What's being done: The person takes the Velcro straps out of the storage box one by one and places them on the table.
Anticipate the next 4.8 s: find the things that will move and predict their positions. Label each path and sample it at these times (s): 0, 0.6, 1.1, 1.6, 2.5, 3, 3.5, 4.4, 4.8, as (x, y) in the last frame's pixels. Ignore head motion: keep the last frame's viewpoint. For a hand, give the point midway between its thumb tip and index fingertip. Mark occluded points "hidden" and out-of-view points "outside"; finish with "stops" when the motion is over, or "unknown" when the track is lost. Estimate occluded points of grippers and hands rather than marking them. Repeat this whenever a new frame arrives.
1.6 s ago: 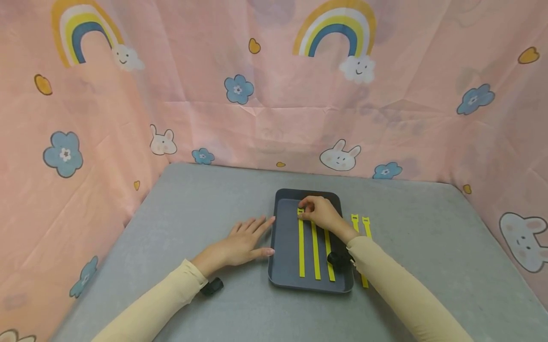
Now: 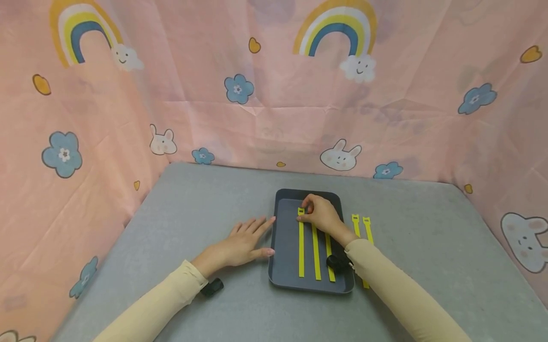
yellow Velcro strap: (301, 243) (301, 243) (302, 243) (301, 241) (303, 234) (304, 231) (307, 224) (319, 214) (337, 210)
right hand: (308, 212) (306, 212) (306, 211) (306, 207) (308, 197) (310, 194) (315, 188) (331, 178) (351, 173)

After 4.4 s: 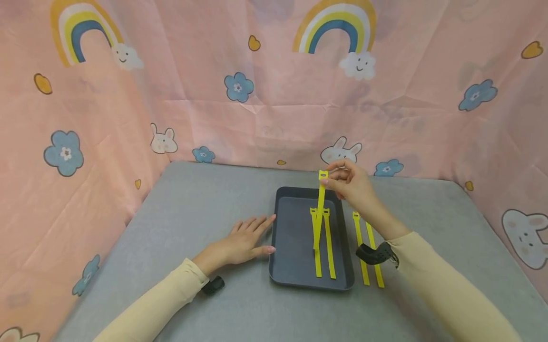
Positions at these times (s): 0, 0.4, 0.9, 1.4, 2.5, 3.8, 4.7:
yellow Velcro strap: (319, 211) (338, 208) (360, 205) (379, 210) (404, 235) (396, 246) (390, 251)
right hand: (331, 175) (351, 171) (373, 169) (393, 174) (410, 197) (400, 207) (393, 211)

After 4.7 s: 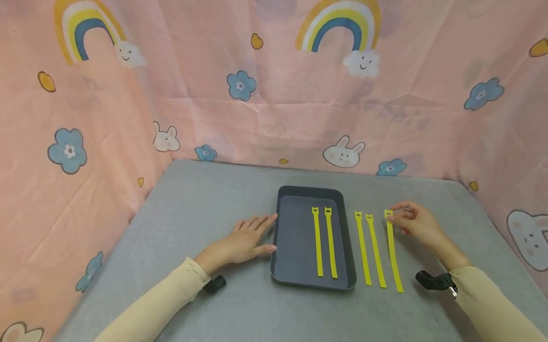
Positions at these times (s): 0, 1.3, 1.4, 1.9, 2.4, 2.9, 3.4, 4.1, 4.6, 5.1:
right hand: (395, 211) (390, 216) (390, 217) (389, 217) (389, 218) (389, 218) (390, 218) (390, 209) (377, 203) (362, 199)

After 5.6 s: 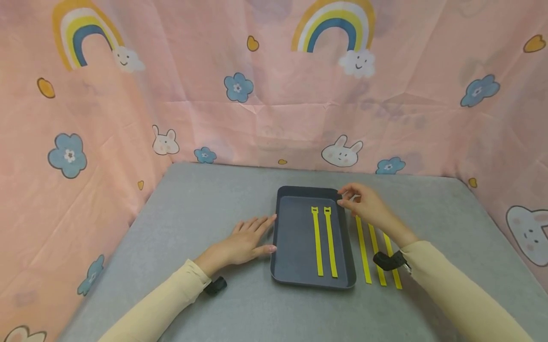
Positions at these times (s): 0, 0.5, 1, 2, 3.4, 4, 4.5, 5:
yellow Velcro strap: (318, 241) (318, 241) (318, 241) (318, 241) (312, 243) (302, 240) stops
right hand: (344, 198) (335, 198) (327, 202) (321, 202) (306, 215) (301, 215) (304, 206) (305, 205)

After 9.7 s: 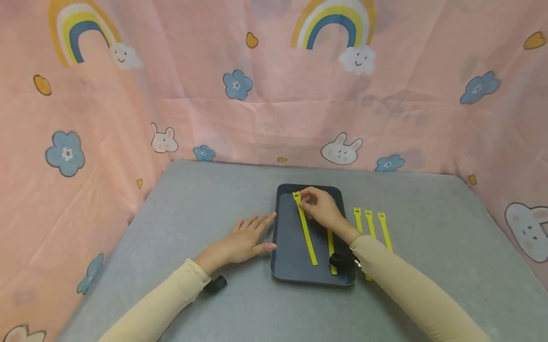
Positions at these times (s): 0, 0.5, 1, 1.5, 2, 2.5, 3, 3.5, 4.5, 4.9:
yellow Velcro strap: (306, 228) (307, 223) (312, 212) (317, 206) (325, 201) (339, 201) (362, 203) (388, 210) (409, 241) (409, 247)
right hand: (306, 199) (309, 192) (316, 184) (322, 179) (331, 173) (345, 170) (369, 172) (394, 178) (412, 208) (411, 214)

